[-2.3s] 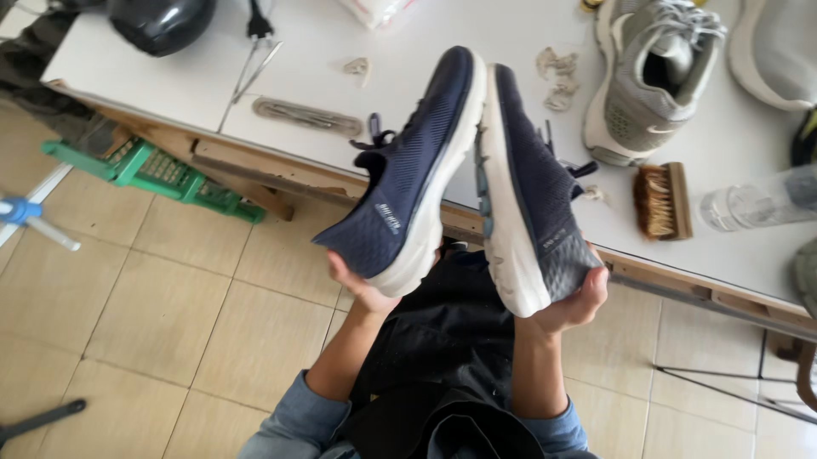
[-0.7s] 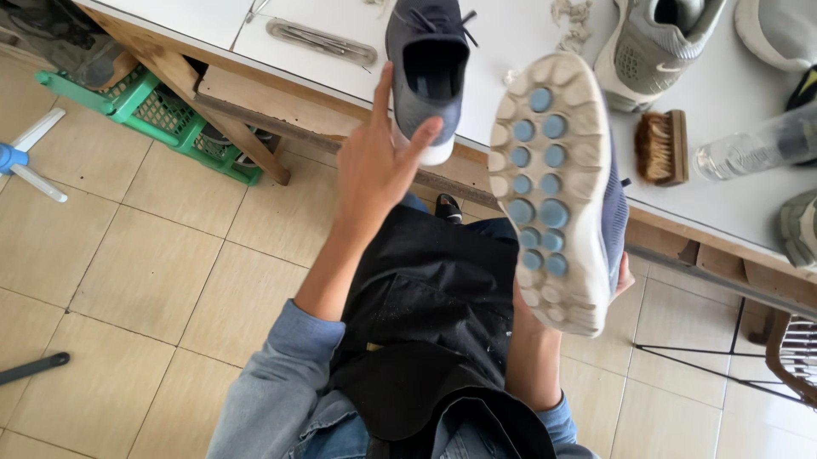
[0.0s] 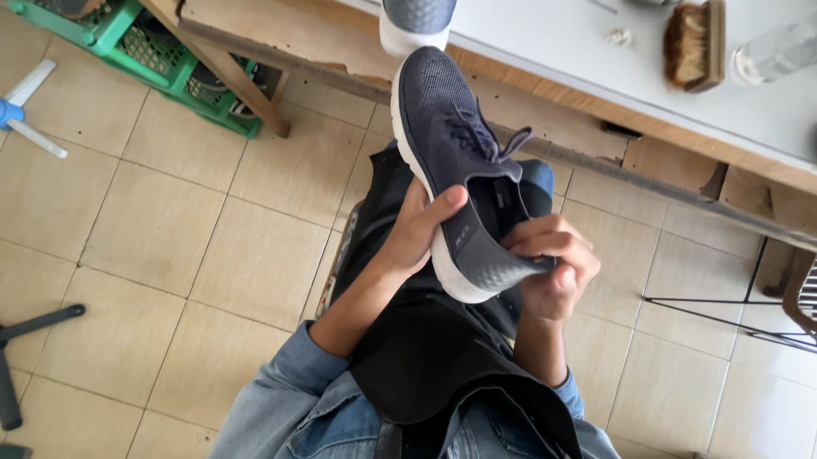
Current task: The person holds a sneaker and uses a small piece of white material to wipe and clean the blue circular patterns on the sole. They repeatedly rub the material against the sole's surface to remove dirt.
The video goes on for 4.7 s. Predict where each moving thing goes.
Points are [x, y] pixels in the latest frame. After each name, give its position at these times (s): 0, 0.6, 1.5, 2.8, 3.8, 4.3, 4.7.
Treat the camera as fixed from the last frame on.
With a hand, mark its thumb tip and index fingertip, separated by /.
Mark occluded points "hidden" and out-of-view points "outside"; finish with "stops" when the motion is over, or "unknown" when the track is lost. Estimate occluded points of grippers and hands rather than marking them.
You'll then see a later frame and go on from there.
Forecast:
navy sneaker with white sole: [460, 172] [461, 236] [420, 195] [458, 226] [431, 271] [434, 267] [415, 263]
left hand: [462, 196]/[456, 150] [425, 213]/[480, 221] [451, 228]/[380, 168] [381, 163]/[391, 100] [491, 223]/[477, 196] [499, 236]/[484, 212] [481, 229]/[462, 198]
right hand: [563, 280]/[513, 255] [463, 306]/[482, 293] [455, 255]/[463, 248] [428, 302]/[442, 317] [533, 112]/[528, 112] outside outside

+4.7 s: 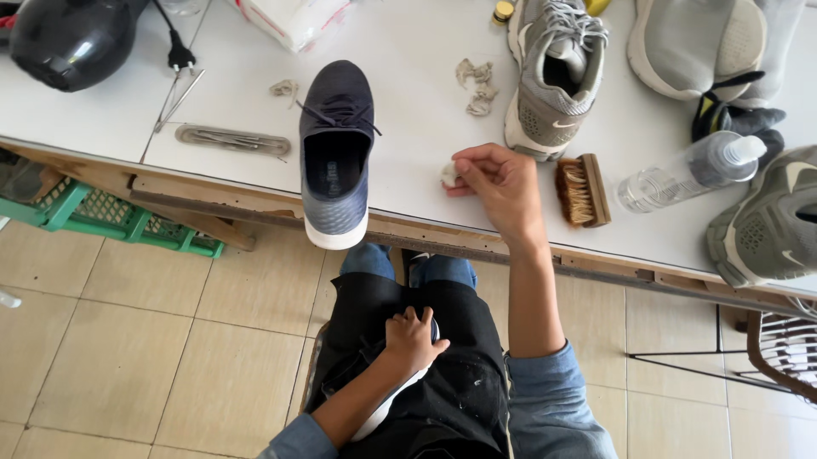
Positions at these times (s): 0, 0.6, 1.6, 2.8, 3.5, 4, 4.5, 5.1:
navy sneaker with white sole: [389, 382] [388, 374] [408, 359] stops
small white cotton wad: [451, 175] [468, 189] [504, 221] [755, 204] [718, 201] [689, 199] [555, 243] [493, 269]
clear plastic bottle: [689, 175] [689, 175] [689, 175] [726, 165] [717, 168] [719, 175] [709, 231] [573, 285]
thin metal pick tool: [496, 172] [496, 172] [496, 172] [781, 165] [765, 172] [754, 177] hidden hidden
left hand: [448, 341]/[426, 309] [450, 325]/[448, 300] [508, 232]/[499, 222] [729, 210]/[738, 203] [729, 206]/[735, 194] [678, 215]/[667, 194] [541, 243]/[540, 239] [489, 276]/[492, 266]
right hand: [457, 163]/[454, 161] [464, 190]/[462, 172] [557, 199]/[551, 193] outside/[795, 176] [791, 178]/[783, 162] [688, 175]/[776, 143] [671, 229]/[786, 187] [560, 264]/[494, 250]

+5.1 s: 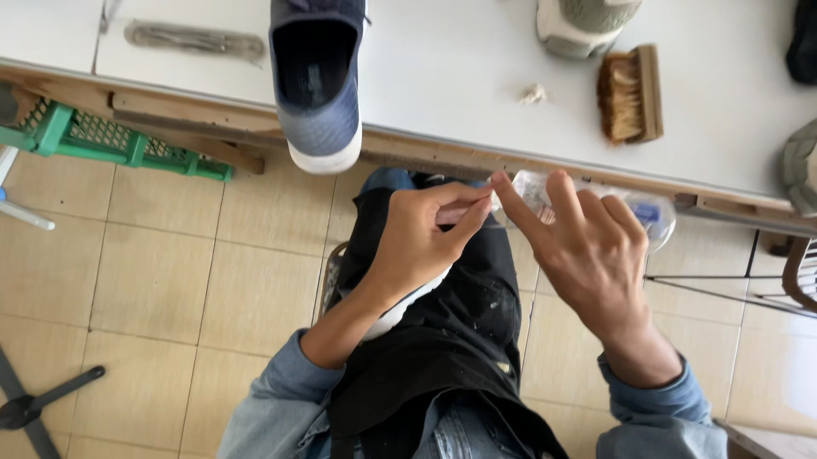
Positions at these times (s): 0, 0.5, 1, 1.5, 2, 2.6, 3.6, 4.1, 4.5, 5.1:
small white cotton wad: [494, 198] [509, 220] [500, 205] [486, 203] [489, 210] [506, 214] [529, 215] [534, 234] [524, 251] [522, 273]
clear plastic bottle: [594, 214] [548, 226] [540, 233] [562, 220] [585, 110] [578, 80] stops
thin metal pick tool: hidden [536, 256] [549, 271] [571, 275] [571, 168] hidden [550, 247] hidden hidden hidden
left hand: [491, 206]/[497, 192] [515, 241]/[516, 210] [499, 226]/[509, 204] [490, 215]/[493, 172] [487, 213]/[493, 206] [507, 216]/[509, 196] [525, 229]/[524, 205] [526, 250]/[529, 231] [519, 269]/[518, 245] [515, 299]/[520, 273]
right hand: [580, 190]/[500, 173] [539, 232]/[531, 206] [507, 243]/[543, 200] [523, 243]/[622, 178] [551, 106]/[644, 70] [606, 188]/[615, 166] [538, 247]/[562, 217] [549, 246]/[540, 244] [539, 262]/[527, 258] [524, 271]/[512, 278]

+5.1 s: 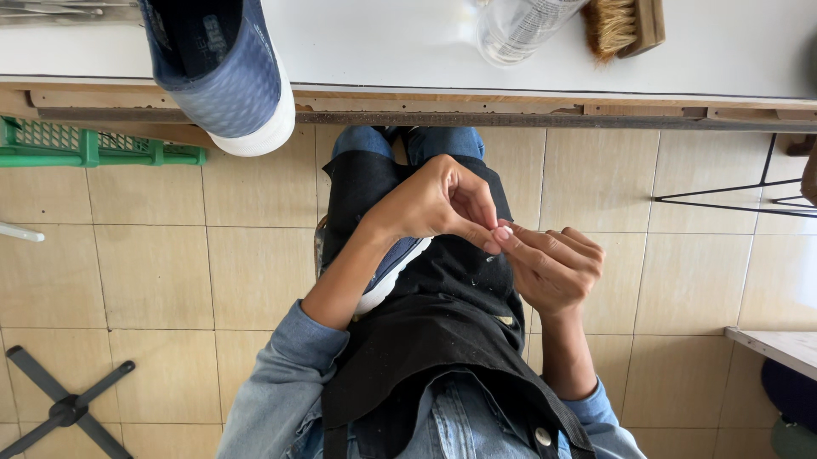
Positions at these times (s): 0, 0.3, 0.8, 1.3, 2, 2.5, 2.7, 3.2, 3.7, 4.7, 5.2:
navy sneaker with white sole: [389, 270] [389, 270] [389, 270] [380, 254] [359, 422] [354, 456] [358, 456] [357, 456] [359, 457] stops
small white cotton wad: [506, 231] [510, 220] [502, 211] [500, 248] [449, 358] [442, 421] [434, 427] [429, 423] [445, 405] [436, 418] [436, 418]
left hand: [499, 262]/[503, 231] [507, 239]/[508, 219] [503, 224]/[504, 210] [422, 235]/[429, 188] [400, 381]/[442, 378] [402, 409]/[437, 419] [406, 408]/[439, 397] [407, 406]/[435, 415] [405, 410]/[438, 414] [415, 409]/[444, 391] [418, 411]/[440, 408]
right hand: [508, 228]/[494, 237] [516, 219]/[504, 226] [504, 210]/[499, 214] [502, 246]/[502, 243] [450, 358]/[451, 357] [453, 418]/[449, 421] [441, 421]/[432, 427] [437, 415]/[426, 424] [452, 391]/[444, 403] [437, 417]/[433, 420] [454, 411]/[433, 417]

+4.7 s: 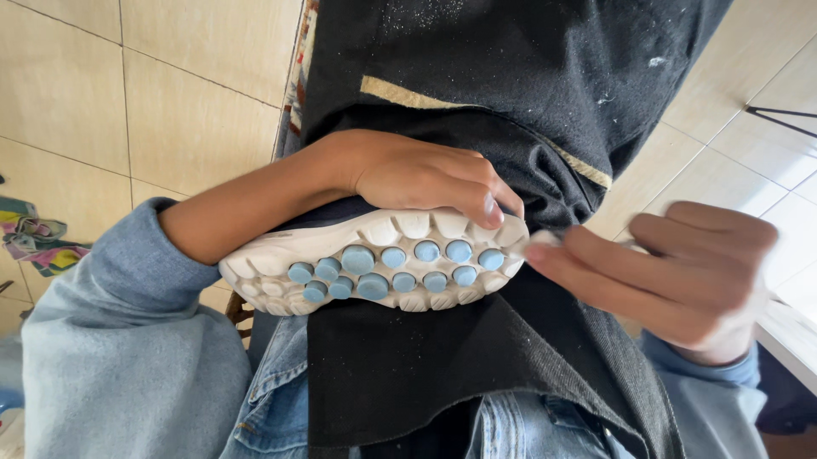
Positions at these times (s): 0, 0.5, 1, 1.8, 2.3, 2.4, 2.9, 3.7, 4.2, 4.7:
small white cotton wad: [541, 241] [549, 241] [548, 227] [519, 234] [532, 238] [523, 236] [574, 213] [510, 197] [511, 198] [606, 155]
thin metal pick tool: [625, 242] [636, 237] [621, 234] [597, 228] [624, 234] [599, 230] hidden hidden hidden hidden
left hand: [500, 215]/[517, 211] [506, 219]/[504, 234] [496, 216]/[511, 218] [513, 222]/[471, 229] [524, 215]/[467, 220] [523, 214]/[472, 226] [523, 218]/[565, 267] [516, 152]/[524, 209] [519, 149]/[523, 206] [593, 172]/[629, 143]
right hand: [540, 240]/[539, 242] [596, 241]/[546, 237] [578, 223]/[552, 218] [555, 236]/[524, 238] [597, 248]/[538, 233] [554, 234]/[529, 237] [618, 234]/[570, 207] [509, 222]/[497, 207] [497, 231]/[495, 213] [628, 150]/[637, 146]

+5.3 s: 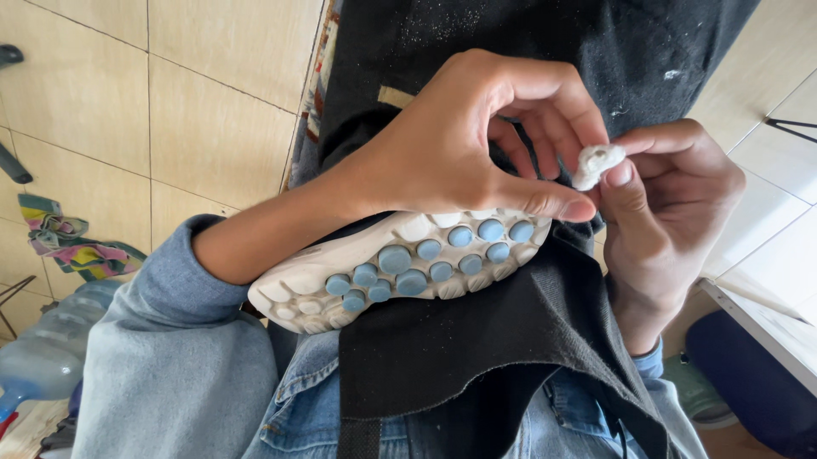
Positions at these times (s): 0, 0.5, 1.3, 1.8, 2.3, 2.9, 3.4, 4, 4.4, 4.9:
navy sneaker with white sole: [401, 264] [402, 266] [401, 260] [394, 264] [394, 259] [392, 267] [396, 262] [557, 223] [633, 354] [591, 313]
small white cotton wad: [597, 163] [620, 164] [597, 146] [567, 194] [541, 219] [526, 210] [516, 219] [698, 243] [608, 266] [605, 248]
left hand: [599, 225]/[597, 162] [609, 196]/[589, 149] [581, 158]/[610, 133] [576, 231]/[577, 196] [592, 108]/[546, 249] [581, 124]/[535, 235] [575, 152]/[557, 235] unknown
right hand: [609, 157]/[612, 152] [618, 158]/[631, 152] [623, 142]/[620, 156] [582, 179]/[579, 185] [561, 194]/[558, 207] [555, 206]/[530, 220] [538, 209]/[535, 212] [724, 230]/[738, 262] [730, 260]/[628, 282] [783, 272]/[622, 255]

